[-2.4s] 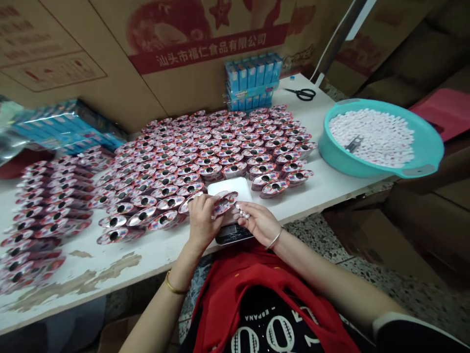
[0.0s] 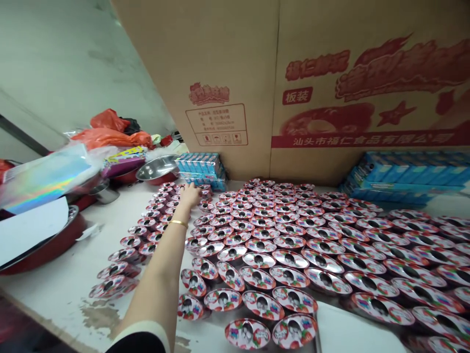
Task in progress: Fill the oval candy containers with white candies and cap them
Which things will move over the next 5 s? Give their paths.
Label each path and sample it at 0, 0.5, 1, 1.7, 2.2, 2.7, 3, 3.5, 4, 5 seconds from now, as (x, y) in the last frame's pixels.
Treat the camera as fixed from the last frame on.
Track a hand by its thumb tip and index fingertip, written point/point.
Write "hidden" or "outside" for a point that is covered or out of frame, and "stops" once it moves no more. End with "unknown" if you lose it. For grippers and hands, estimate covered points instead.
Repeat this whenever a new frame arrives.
oval red candy container: (195, 192) (248, 216) outside outside stops
left hand: (201, 196)/(203, 194) (253, 231)/(247, 220) outside outside outside outside outside outside outside outside

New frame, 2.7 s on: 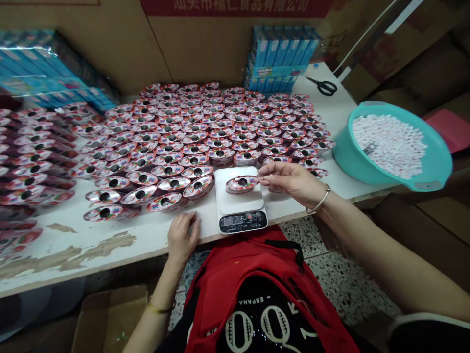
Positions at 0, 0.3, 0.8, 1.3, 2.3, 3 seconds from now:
left hand: (198, 220)/(198, 213) (198, 220)/(198, 213) (245, 206)/(241, 179) (218, 200)/(218, 184) (198, 222)/(197, 214) (197, 222)/(197, 215)
right hand: (260, 177)/(261, 173) (244, 176)/(246, 179) (317, 152)/(313, 154) (360, 144)/(362, 144) (376, 152)/(385, 150) (245, 176)/(246, 183)

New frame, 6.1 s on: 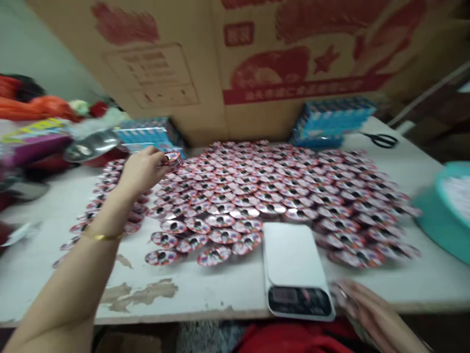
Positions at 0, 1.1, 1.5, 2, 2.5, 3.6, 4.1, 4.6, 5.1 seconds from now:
oval red candy container: (170, 160) (305, 255) (305, 255) (305, 255) (305, 255) (304, 250) stops
handful of white candies: (342, 294) (386, 325) (326, 253) (344, 256) (366, 259) hidden hidden hidden hidden
left hand: (176, 167)/(168, 165) (252, 287)/(250, 276) (252, 287)/(251, 276) (258, 287)/(258, 271) (303, 275)/(305, 252) (298, 262)/(297, 230) (249, 287)/(246, 266) (246, 287)/(244, 273) (244, 287)/(243, 274)
right hand: (337, 275)/(332, 275) (379, 330)/(358, 311) (319, 256)/(312, 255) (307, 248)/(295, 243) (367, 259)/(352, 251) unknown

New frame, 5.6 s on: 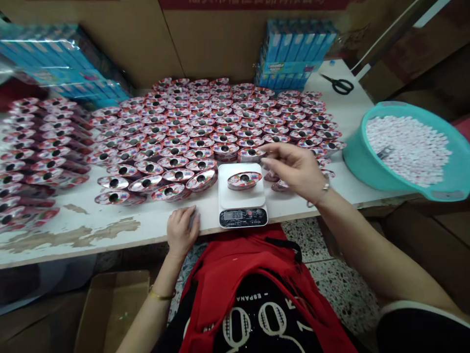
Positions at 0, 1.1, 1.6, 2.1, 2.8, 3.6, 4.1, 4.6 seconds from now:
oval red candy container: (244, 180) (148, 158) (90, 172) stops
oval red candy container: hidden hidden hidden outside (239, 179) stops
left hand: (197, 216)/(196, 207) (136, 174)/(134, 151) (67, 185)/(69, 170) (46, 175)/(33, 177) (238, 187)/(236, 160) (198, 212)/(198, 204) (196, 214)/(195, 206) (196, 215)/(196, 208)
right hand: (262, 162)/(256, 155) (284, 209)/(283, 208) unknown

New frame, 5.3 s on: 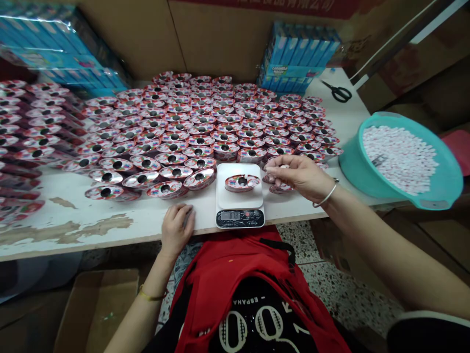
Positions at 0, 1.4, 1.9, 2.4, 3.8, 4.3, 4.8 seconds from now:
oval red candy container: (242, 182) (147, 165) (62, 184) (75, 179) stops
oval red candy container: hidden hidden hidden (7, 160) (239, 180) stops
handful of white candies: (270, 175) (266, 218) (254, 223) hidden (273, 184) hidden hidden
left hand: (193, 213)/(193, 206) (150, 178)/(138, 156) (69, 186)/(66, 174) (32, 165)/(26, 165) (186, 214)/(184, 210) stops
right hand: (266, 170)/(268, 169) (265, 208)/(262, 204) (254, 219)/(254, 211) unknown

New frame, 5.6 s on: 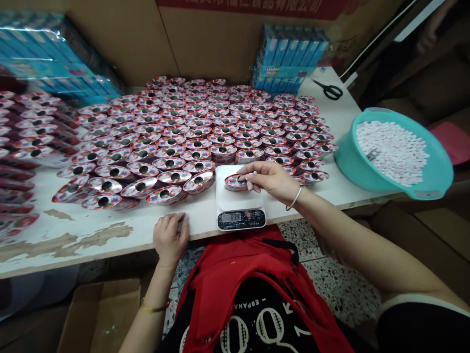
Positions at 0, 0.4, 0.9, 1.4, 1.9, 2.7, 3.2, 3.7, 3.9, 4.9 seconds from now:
oval red candy container: (238, 182) (238, 182) (238, 182) (243, 182) (245, 181) (246, 181) (243, 180) (243, 180) (243, 180) outside
handful of white candies: (245, 177) (262, 183) (283, 190) (280, 208) (281, 207) (283, 205) (281, 208) (280, 207) (278, 195) hidden
left hand: (186, 220)/(185, 216) (186, 219)/(185, 215) (187, 220)/(185, 215) (245, 197)/(243, 170) (227, 199)/(222, 176) (244, 198)/(251, 181) (220, 185)/(219, 173) (227, 183)/(226, 172) (240, 190)/(235, 166) (31, 212)/(15, 198)
right hand: (244, 177)/(239, 175) (243, 176)/(235, 169) (281, 187)/(278, 181) (278, 202)/(275, 197) (257, 174)/(252, 159) (286, 193)/(284, 198) (281, 198)/(280, 204) (281, 200)/(279, 206) (276, 192)/(275, 199) unknown

